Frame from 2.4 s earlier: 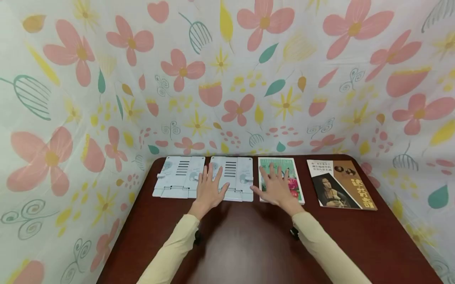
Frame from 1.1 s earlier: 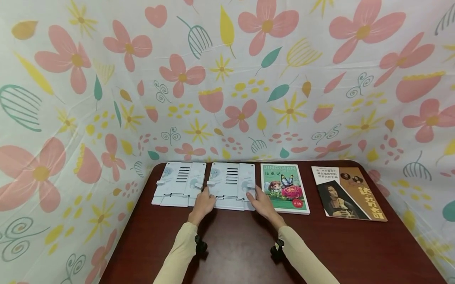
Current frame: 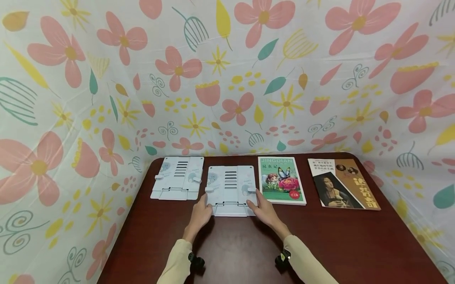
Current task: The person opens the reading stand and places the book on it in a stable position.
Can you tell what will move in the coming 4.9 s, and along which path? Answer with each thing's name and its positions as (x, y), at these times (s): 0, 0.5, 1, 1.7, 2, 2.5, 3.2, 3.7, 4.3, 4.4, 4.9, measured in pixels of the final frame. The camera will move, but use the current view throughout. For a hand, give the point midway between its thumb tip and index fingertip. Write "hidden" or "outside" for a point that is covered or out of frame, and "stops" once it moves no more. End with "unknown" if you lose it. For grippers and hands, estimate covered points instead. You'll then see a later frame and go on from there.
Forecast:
white folding reading stand: (230, 190) (231, 194) (231, 201) (231, 200) (231, 200) (231, 200) (232, 200) (232, 199) (232, 196) (232, 195) (230, 192)
left hand: (215, 198) (215, 204) (214, 210) (214, 190) (215, 190) (215, 190) (215, 190) (215, 190) (213, 185) (212, 183) (206, 177)
right hand: (260, 194) (261, 200) (263, 206) (256, 222) (254, 221) (255, 221) (255, 223) (267, 190) (265, 187) (265, 185) (265, 178)

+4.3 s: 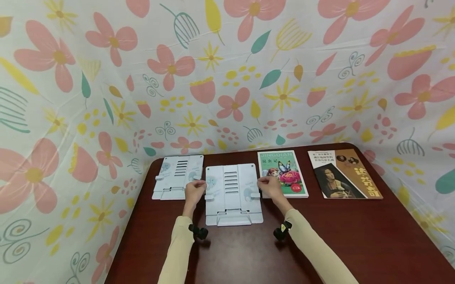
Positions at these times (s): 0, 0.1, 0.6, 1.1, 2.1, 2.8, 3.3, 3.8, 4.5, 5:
white folding reading stand: (232, 193) (232, 192) (230, 189) (229, 193) (229, 202) (230, 204) (228, 205) (226, 210) stops
left hand: (213, 183) (212, 181) (206, 175) (204, 178) (202, 192) (200, 188) (199, 180) (207, 172) (221, 164) (217, 174)
right hand: (265, 182) (265, 180) (265, 173) (266, 174) (269, 189) (267, 196) (257, 207) (244, 220) (227, 224) (232, 223)

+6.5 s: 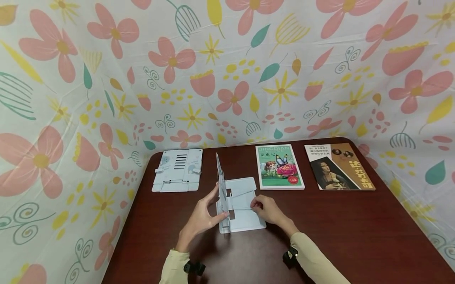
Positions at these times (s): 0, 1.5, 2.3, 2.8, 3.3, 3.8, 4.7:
white folding reading stand: (230, 202) (239, 197) (241, 198) (240, 198) (241, 198) (236, 197) (228, 195)
left hand: (231, 197) (257, 197) (232, 162) (241, 162) (241, 162) (231, 163) (211, 171)
right hand: (260, 208) (262, 207) (260, 200) (259, 210) (260, 212) (264, 206) (264, 189)

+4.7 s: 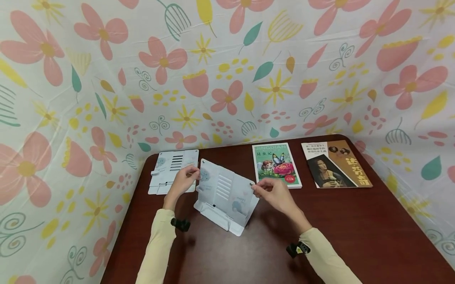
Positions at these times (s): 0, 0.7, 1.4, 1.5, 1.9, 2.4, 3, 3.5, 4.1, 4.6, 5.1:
green book with butterfly cover: (276, 165) (276, 165) (276, 165) (276, 165) (276, 165) (276, 166) (281, 165) (296, 165) (288, 160) (262, 154) (235, 156)
left hand: (207, 172) (199, 178) (219, 177) (245, 181) (275, 182) (275, 178) (281, 168) (295, 172) (267, 174) (237, 169) (216, 173)
right hand: (260, 189) (256, 172) (282, 167) (293, 167) (306, 174) (307, 179) (310, 182) (310, 182) (309, 176) (287, 168) (263, 165)

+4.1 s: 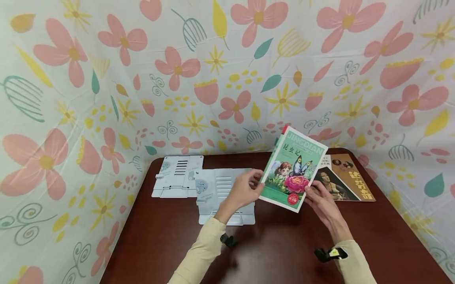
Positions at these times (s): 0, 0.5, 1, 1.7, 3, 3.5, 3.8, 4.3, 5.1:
white folding reading stand: (225, 195) (225, 195) (225, 195) (225, 195) (225, 195) (225, 195) (225, 196) (232, 191) (251, 179)
green book with butterfly cover: (293, 168) (267, 162) (240, 163) (227, 172) (227, 187) (228, 188) (227, 187) (235, 182) (257, 171)
left hand: (272, 180) (243, 175) (222, 178) (214, 188) (213, 197) (204, 210) (205, 213) (213, 209) (235, 196)
right hand: (313, 185) (291, 176) (268, 172) (258, 181) (258, 193) (264, 206) (262, 210) (267, 206) (284, 195)

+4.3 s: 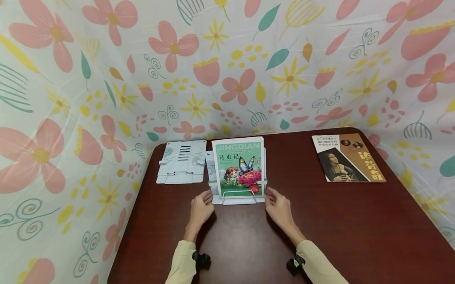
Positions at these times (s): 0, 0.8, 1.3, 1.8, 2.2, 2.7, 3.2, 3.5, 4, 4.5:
white folding reading stand: (237, 178) (257, 166) (268, 158) (278, 152) stops
white folding reading stand: (182, 162) (182, 162) (182, 162) (182, 162) (182, 162) (182, 162) (182, 162) (183, 162) (189, 164) (204, 169)
green book with butterfly cover: (240, 169) (262, 156) (273, 148) (283, 143) (286, 140) stops
left hand: (218, 196) (240, 183) (251, 176) (261, 170) (262, 168) (214, 163) (163, 173) (169, 175) (175, 177) (189, 187)
right hand: (273, 192) (291, 180) (300, 172) (308, 167) (309, 166) (274, 169) (215, 177) (212, 176) (217, 177) (236, 182)

